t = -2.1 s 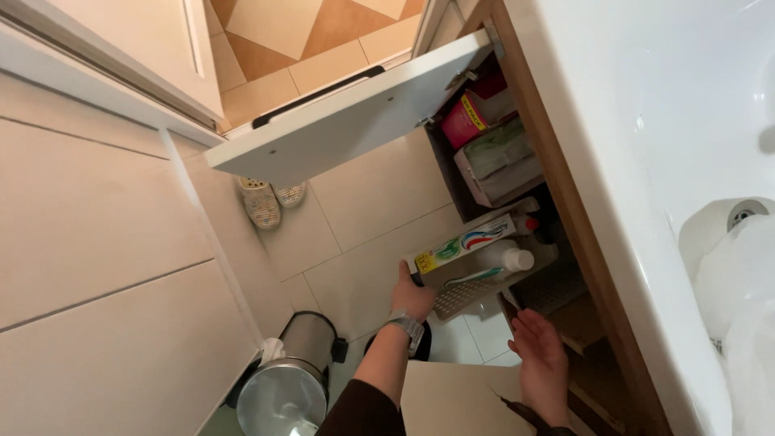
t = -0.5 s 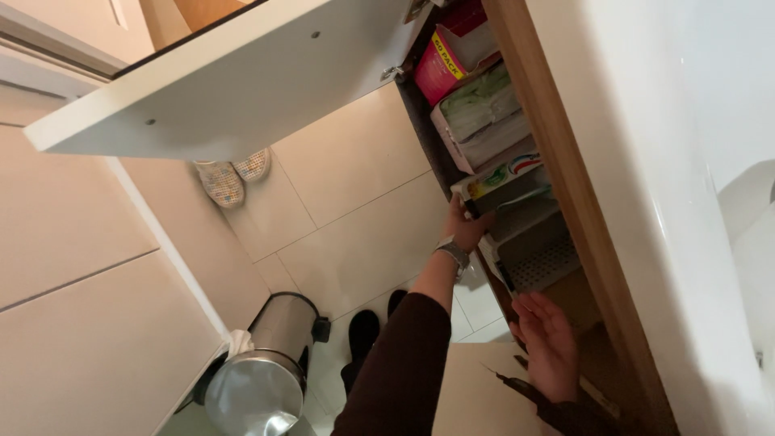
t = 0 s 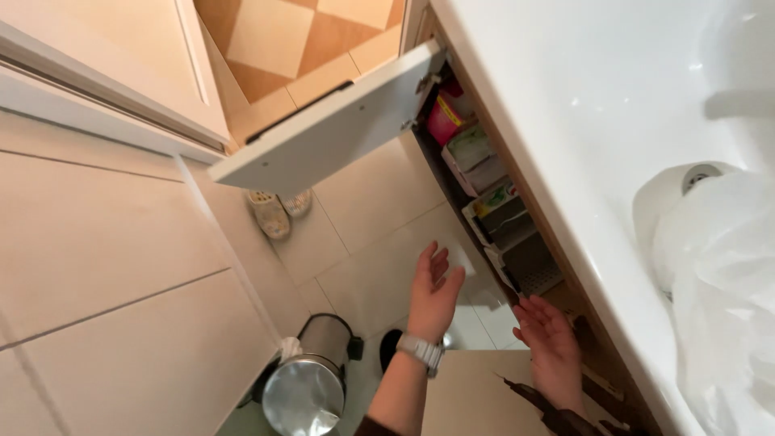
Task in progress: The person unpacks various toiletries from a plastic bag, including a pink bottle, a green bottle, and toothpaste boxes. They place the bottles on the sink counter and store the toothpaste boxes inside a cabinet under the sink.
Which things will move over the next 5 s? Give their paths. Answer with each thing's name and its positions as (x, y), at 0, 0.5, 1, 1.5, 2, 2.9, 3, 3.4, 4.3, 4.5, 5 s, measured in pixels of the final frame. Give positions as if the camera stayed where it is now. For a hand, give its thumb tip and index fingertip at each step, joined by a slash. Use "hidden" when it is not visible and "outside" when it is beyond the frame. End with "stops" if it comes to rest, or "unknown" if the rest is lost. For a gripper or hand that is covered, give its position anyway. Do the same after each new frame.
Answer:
left hand: (459, 267)/(436, 243) (452, 370)/(428, 319) outside/(481, 414) outside outside outside outside outside outside outside outside
right hand: (526, 322)/(532, 299) (553, 406)/(560, 364) outside outside outside outside outside outside outside outside outside

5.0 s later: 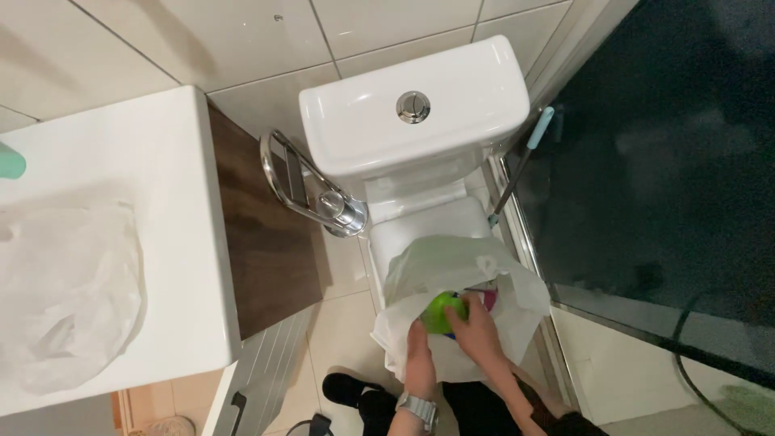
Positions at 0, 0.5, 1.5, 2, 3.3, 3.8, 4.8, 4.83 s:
white perforated basket with black handle: (175, 320) (175, 320) (175, 320) (175, 320) (175, 320) (175, 320) (154, 308) (163, 303)
green Wash & Go shampoo bottle: (444, 314) (443, 317) outside hidden outside outside (264, 335) (276, 328)
left hand: (418, 328)/(414, 321) (413, 333)/(416, 322) outside outside outside outside (178, 316)/(189, 323) (187, 309)/(195, 319)
right hand: (445, 311)/(459, 299) (442, 328)/(461, 301) outside/(461, 422) unknown

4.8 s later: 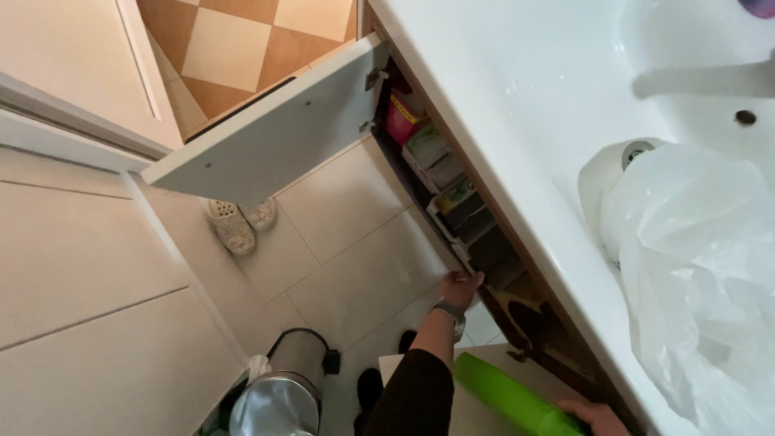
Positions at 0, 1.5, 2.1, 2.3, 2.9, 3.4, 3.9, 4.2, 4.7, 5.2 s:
white perforated basket with black handle: (488, 253) (473, 279) (458, 285) (455, 285) (457, 279) (501, 259) (504, 250) (506, 274) stops
green Wash & Go shampoo bottle: (516, 398) (497, 308) (490, 264) (490, 257) (523, 228) (523, 228) (523, 228) hidden hidden hidden
left hand: (481, 274)/(468, 283) (434, 309)/(427, 306) (431, 308)/(421, 313) (430, 308)/(423, 311) (432, 301)/(432, 292) (477, 277)/(469, 278) (493, 265)/(478, 267) (486, 291)/(478, 285) outside/(460, 417) outside
right hand: (563, 432)/(547, 403) (503, 330)/(526, 296) (495, 272)/(514, 257) (496, 264)/(518, 246) (473, 353)/(478, 316) (493, 373)/(488, 345) (505, 375)/(502, 347) (511, 391)/(507, 356) outside outside

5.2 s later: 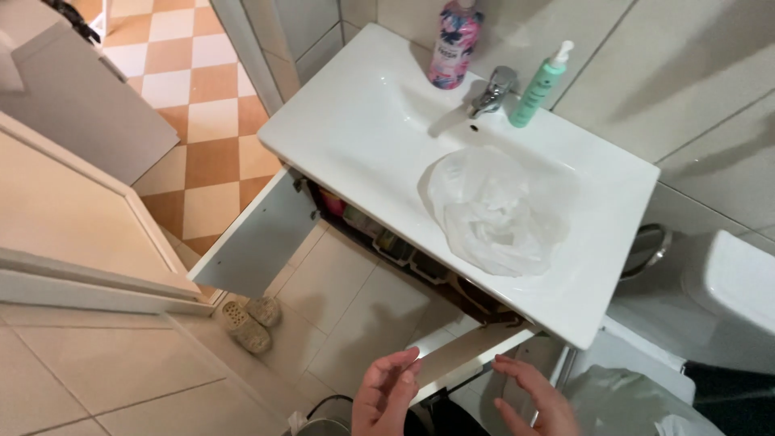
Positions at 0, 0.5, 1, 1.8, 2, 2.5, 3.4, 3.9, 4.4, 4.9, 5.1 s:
left hand: (407, 375)/(412, 359) (492, 412)/(493, 394) outside/(624, 432) outside outside outside outside/(745, 406) outside outside outside outside
right hand: (497, 398)/(493, 366) outside/(597, 427) outside outside outside outside outside outside outside outside outside

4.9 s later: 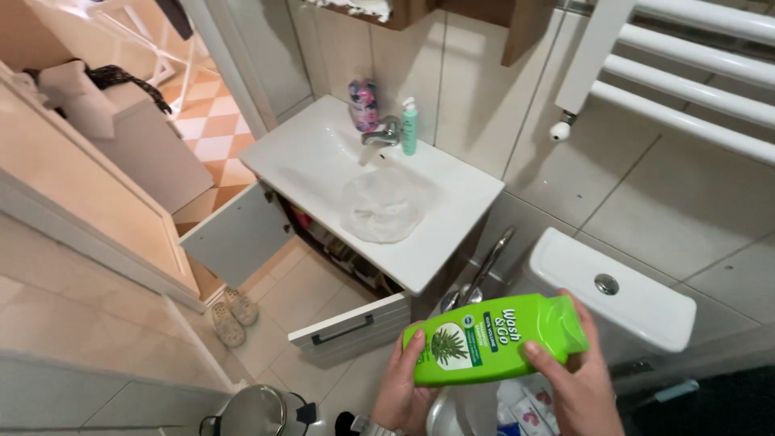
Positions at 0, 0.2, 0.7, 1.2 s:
green Wash & Go shampoo bottle: (490, 340) (433, 336) (310, 356) (222, 351)
left hand: (422, 333)/(426, 324) (370, 342)/(379, 334) (250, 380)/(262, 361) (182, 377)/(189, 363)
right hand: (527, 346)/(558, 294) (447, 341)/(462, 304) (321, 352)/(336, 312) (224, 340)/(243, 312)

